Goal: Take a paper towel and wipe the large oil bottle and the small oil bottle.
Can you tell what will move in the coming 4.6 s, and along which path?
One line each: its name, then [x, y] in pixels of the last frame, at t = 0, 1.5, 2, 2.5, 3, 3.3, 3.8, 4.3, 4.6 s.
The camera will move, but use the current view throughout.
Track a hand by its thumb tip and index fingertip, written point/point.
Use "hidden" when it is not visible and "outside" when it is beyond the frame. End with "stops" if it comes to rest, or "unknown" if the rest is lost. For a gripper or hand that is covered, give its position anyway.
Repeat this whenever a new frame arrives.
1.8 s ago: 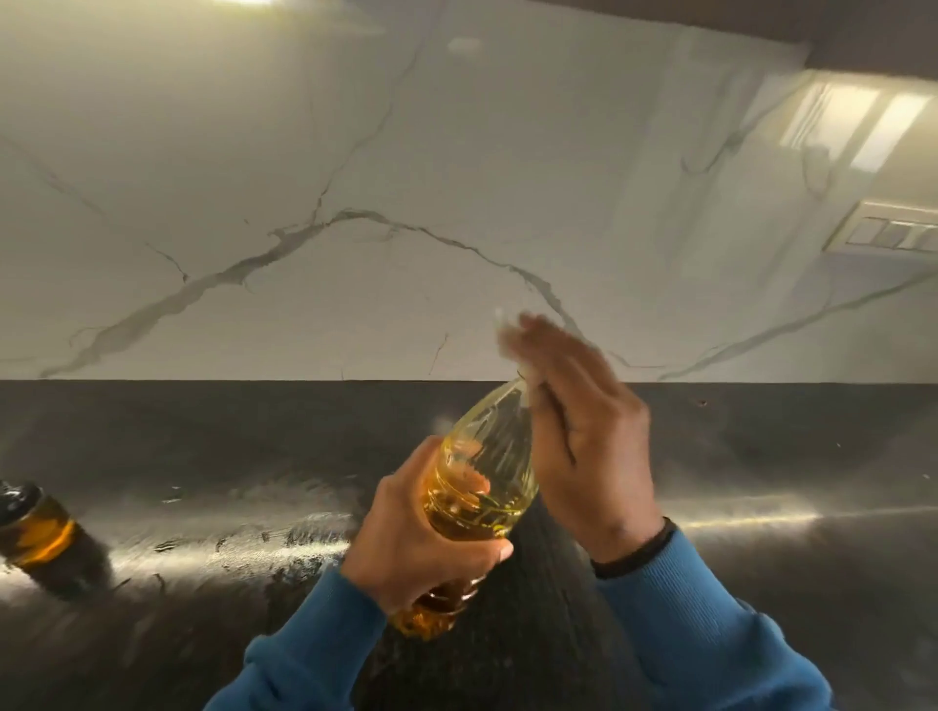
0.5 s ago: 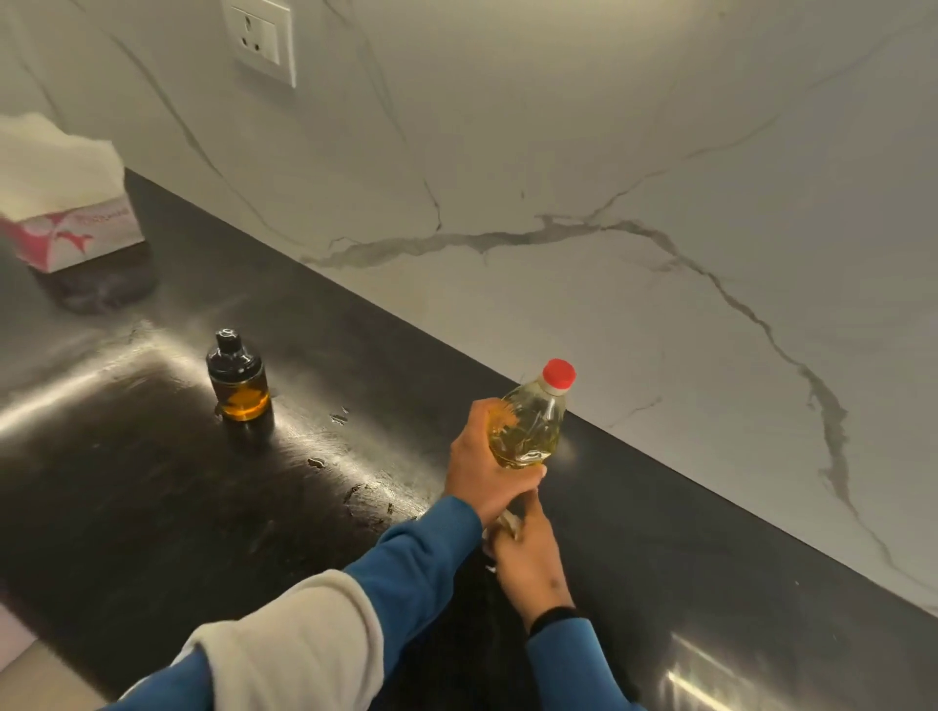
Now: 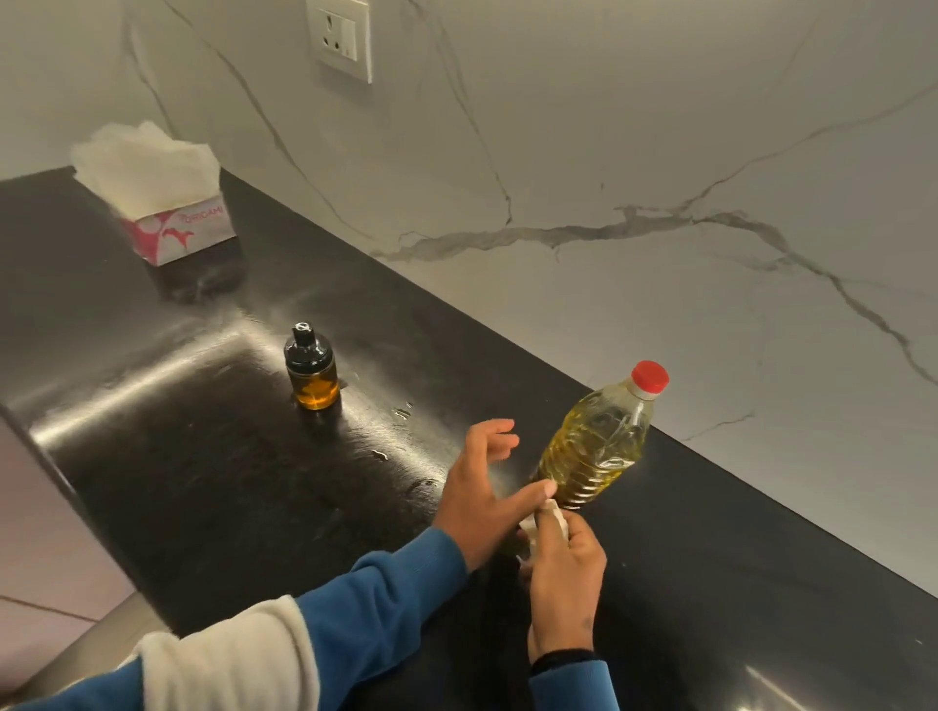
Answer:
crumpled white paper towel: [544, 525] [298, 301] [298, 359] [311, 348] [323, 338] [324, 337] [328, 332] [332, 326] [307, 318]
left hand: [552, 492]/[514, 429] [303, 349]/[310, 332] [279, 362]/[295, 318] [301, 316]/[315, 316] [309, 326]/[317, 316] [309, 324]/[316, 315] [310, 326]/[314, 314] [309, 323]/[294, 296] [312, 329]/[289, 291]
right hand: [542, 502]/[527, 515] [306, 337]/[301, 307] [302, 384]/[306, 363] [291, 387]/[291, 368] [322, 348]/[317, 327] [316, 361]/[322, 341] [273, 373]/[276, 368] [342, 339]/[339, 325] [319, 327]/[299, 316]

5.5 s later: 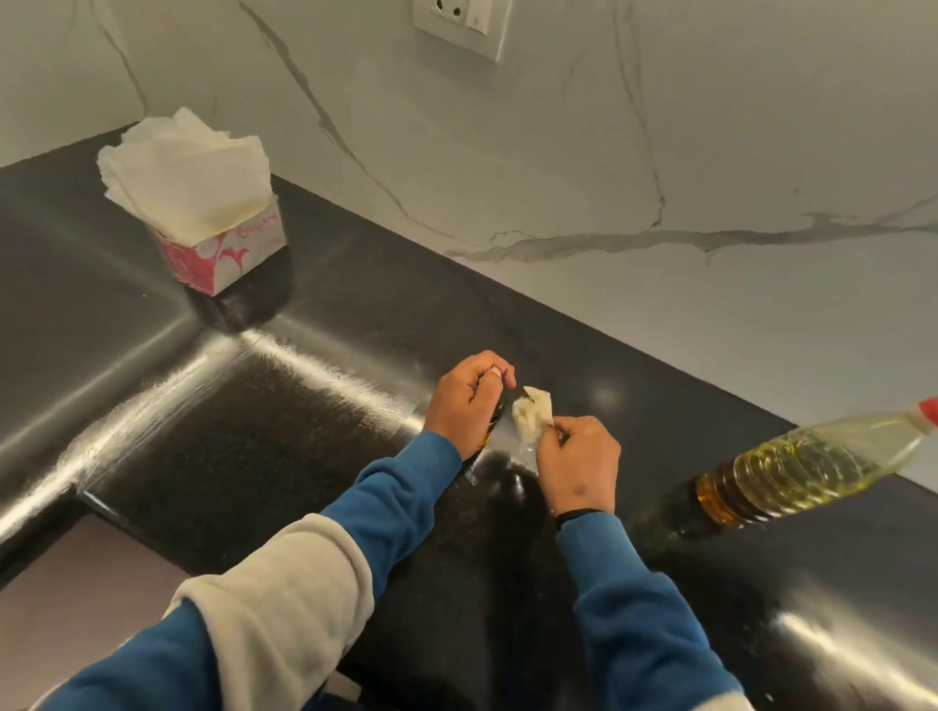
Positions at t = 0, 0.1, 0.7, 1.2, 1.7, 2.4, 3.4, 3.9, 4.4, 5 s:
small oil dispenser with black top: [487, 422] [493, 419] [501, 405] [481, 418] [478, 419] [501, 416] stops
crumpled white paper towel: [532, 415] [512, 436] [498, 423] [499, 417] [508, 399] [501, 442] [498, 444] [515, 419] [521, 403] [522, 391]
left hand: [492, 373]/[511, 389] [492, 373]/[509, 391] [490, 374]/[514, 384] [510, 390]/[477, 379] [499, 398]/[475, 391] [506, 413]/[518, 383] [517, 405]/[518, 385] [504, 409]/[521, 399] [513, 416]/[506, 380] [503, 414]/[507, 374]
right hand: [554, 427]/[539, 436] [544, 438]/[533, 443] [509, 434]/[496, 428] [508, 418]/[502, 417] [520, 407]/[511, 405] [517, 437]/[507, 440] [514, 449]/[510, 440] [525, 424]/[519, 416] [524, 417]/[518, 407] [523, 410]/[517, 397]

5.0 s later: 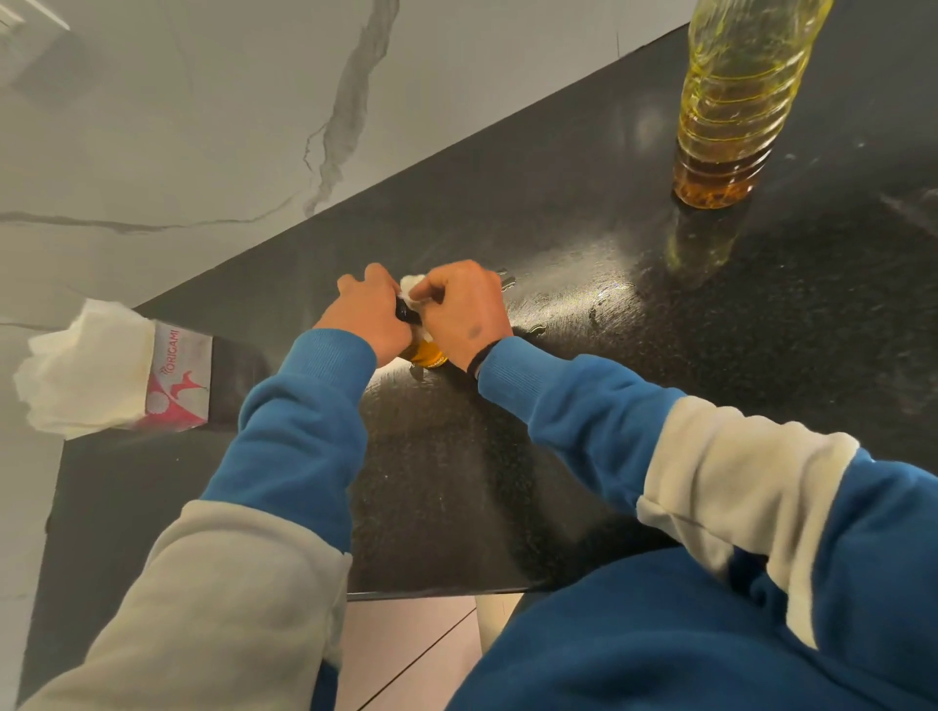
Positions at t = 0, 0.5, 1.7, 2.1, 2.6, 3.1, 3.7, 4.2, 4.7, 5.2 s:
small oil dispenser with black top: [416, 334] [418, 330] [417, 336] [421, 336] [424, 334] [420, 344] [428, 341] [430, 339] [425, 344] [434, 342]
crumpled white paper towel: [412, 290] [427, 329] [422, 326] [427, 325] [464, 355] [431, 327] [466, 364] [469, 362] [449, 335] [450, 330]
left hand: [412, 326]/[390, 288] [410, 345]/[409, 286] [414, 345]/[395, 284] [408, 354]/[407, 281] [440, 359]/[411, 267] [429, 328]/[388, 334] [431, 351]/[407, 304] [427, 358]/[414, 301] [442, 319]/[389, 325] [435, 335]/[405, 305]
right hand: [428, 304]/[414, 298] [434, 306]/[419, 304] [434, 310]/[417, 309] [437, 307]/[417, 303] [466, 324]/[453, 332] [443, 319]/[427, 318] [469, 328]/[452, 338] [472, 331]/[457, 340] [455, 320]/[441, 322] [456, 306]/[437, 314]

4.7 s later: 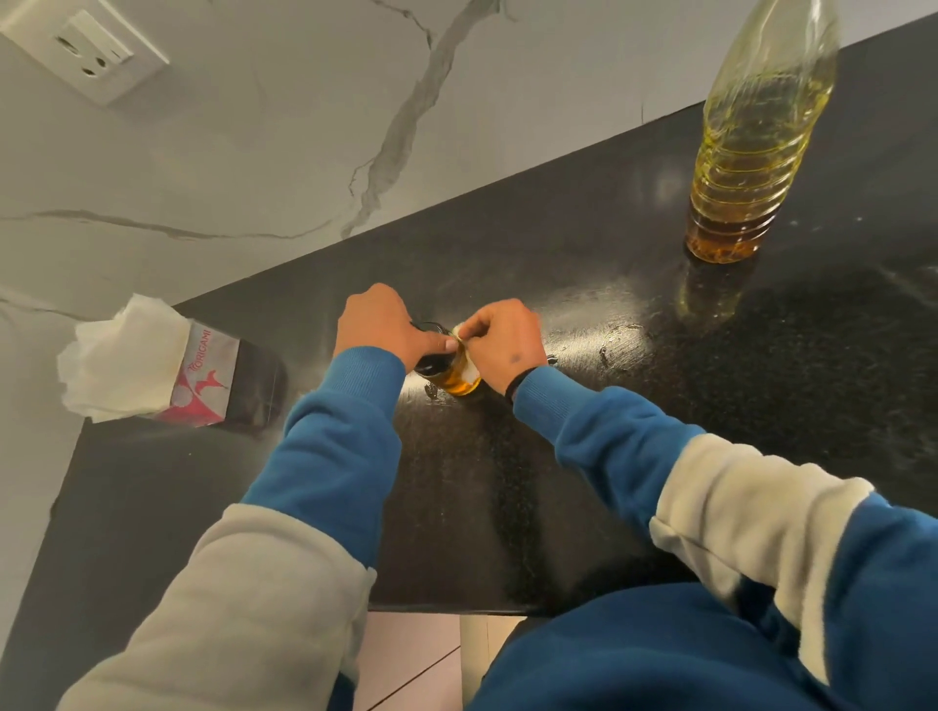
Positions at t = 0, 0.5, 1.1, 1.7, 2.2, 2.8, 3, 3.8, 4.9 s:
small oil dispenser with black top: [444, 362] [452, 361] [457, 361] [457, 365] [459, 365] [461, 368] [463, 368] [459, 366] [289, 217]
crumpled white paper towel: [466, 356] [468, 351] [492, 380] [493, 384] [497, 384] [500, 382] [476, 345] [499, 377] [473, 304]
left hand: [462, 340]/[412, 341] [454, 354]/[429, 324] [471, 347]/[417, 309] [467, 353]/[433, 323] [466, 371]/[446, 322] [473, 345]/[429, 342] [472, 350]/[433, 343] [499, 383]/[460, 361] [377, 235]/[356, 186]
right hand: [473, 343]/[460, 344] [475, 330]/[458, 336] [499, 357]/[484, 363] [502, 360]/[485, 369] [501, 352]/[487, 367] [507, 355]/[492, 366] [490, 327]/[468, 331] [504, 364]/[495, 358] [475, 239]/[444, 210]

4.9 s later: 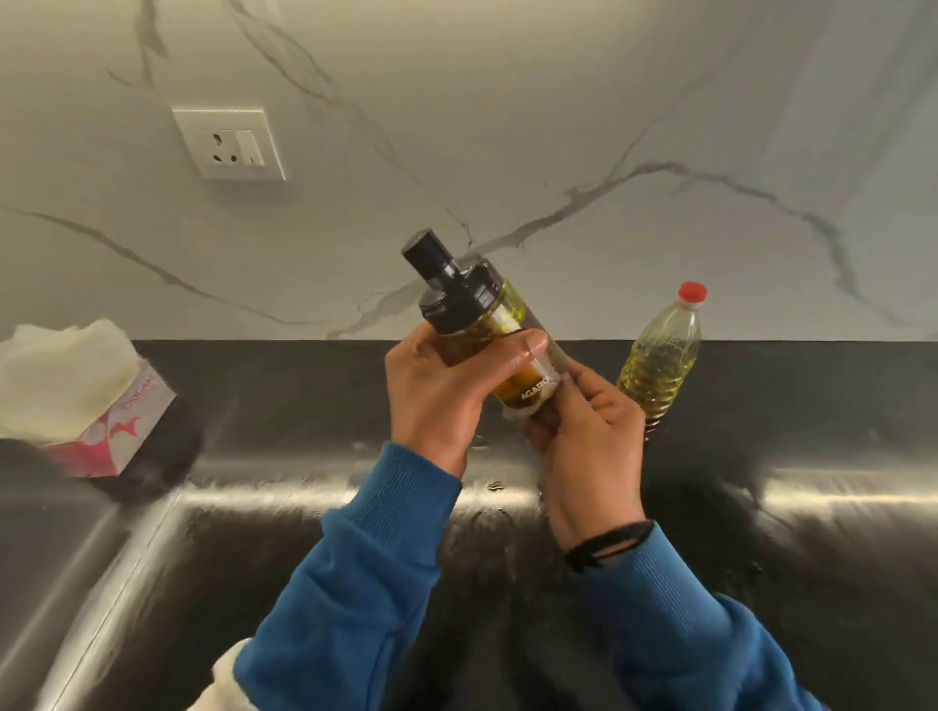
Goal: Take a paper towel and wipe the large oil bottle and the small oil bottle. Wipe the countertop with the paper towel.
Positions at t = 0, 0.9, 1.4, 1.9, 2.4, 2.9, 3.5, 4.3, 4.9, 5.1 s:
small oil dispenser with black top: [487, 325] [503, 330] [529, 382] [551, 384] stops
crumpled white paper towel: [536, 406] [539, 416] [566, 448] [572, 421] [579, 412] [573, 426] [560, 449] [432, 441] [336, 518] [395, 479]
left hand: [537, 350]/[511, 322] [544, 361]/[514, 328] [559, 415]/[537, 382] [575, 406]/[552, 373] [578, 397]/[554, 369] [567, 414]/[517, 375] [481, 551]/[434, 501] [404, 545]/[378, 504] [329, 592]/[305, 549] [311, 610]/[285, 563]
right hand: [552, 370]/[535, 349] [556, 403]/[531, 391] [581, 442]/[560, 431] [583, 419]/[567, 410] [586, 410]/[572, 403] [568, 420]/[562, 414] [515, 491]/[538, 451] [411, 495]/[424, 453] [332, 587]/[330, 532] [391, 540]/[391, 491]

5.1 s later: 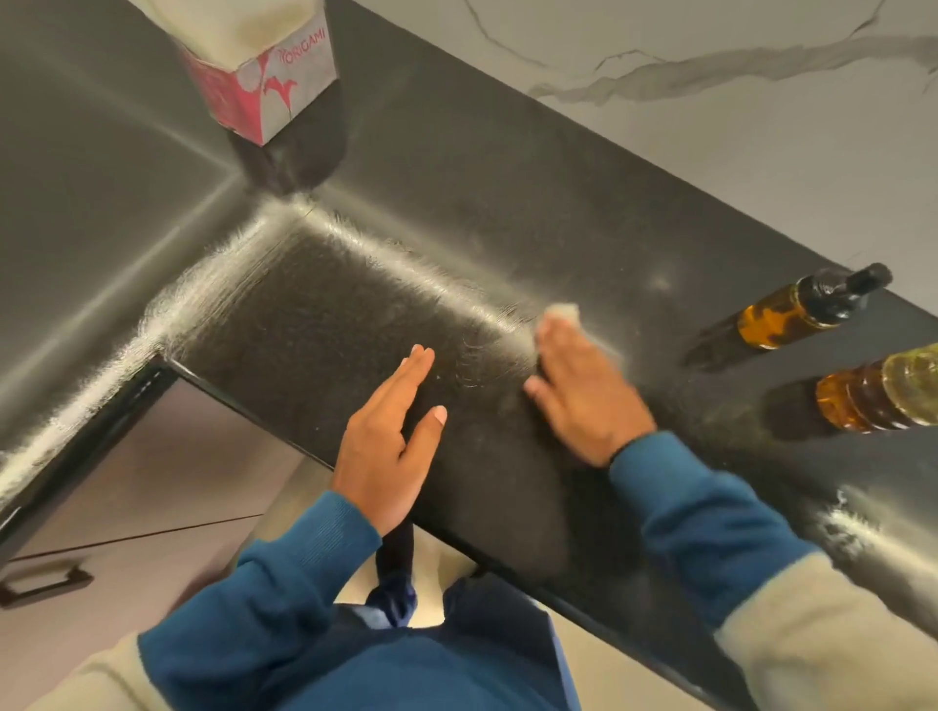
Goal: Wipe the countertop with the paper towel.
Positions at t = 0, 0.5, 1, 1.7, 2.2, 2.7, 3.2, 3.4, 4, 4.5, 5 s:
crumpled white paper towel: [560, 318] [473, 369] [479, 378] [471, 321] [476, 260] [479, 328] [528, 395] [614, 317] [635, 340] [715, 346] [753, 385]
left hand: [435, 408]/[424, 347] [401, 398]/[390, 347] [385, 398]/[374, 350] [311, 410]/[302, 362] [271, 400]/[259, 354] [311, 407]/[295, 355] [410, 416]/[409, 364] [471, 431]/[465, 381] [539, 453]/[519, 403] [558, 485]/[534, 431] [608, 531]/[606, 465]
right hand: [529, 381]/[542, 327] [454, 451]/[458, 380] [459, 457]/[464, 390] [417, 382]/[448, 328] [432, 318]/[460, 274] [450, 402]/[464, 342] [502, 474]/[513, 406] [548, 364]/[584, 329] [581, 393]/[608, 348] [661, 388]/[683, 346] [704, 434]/[726, 383]

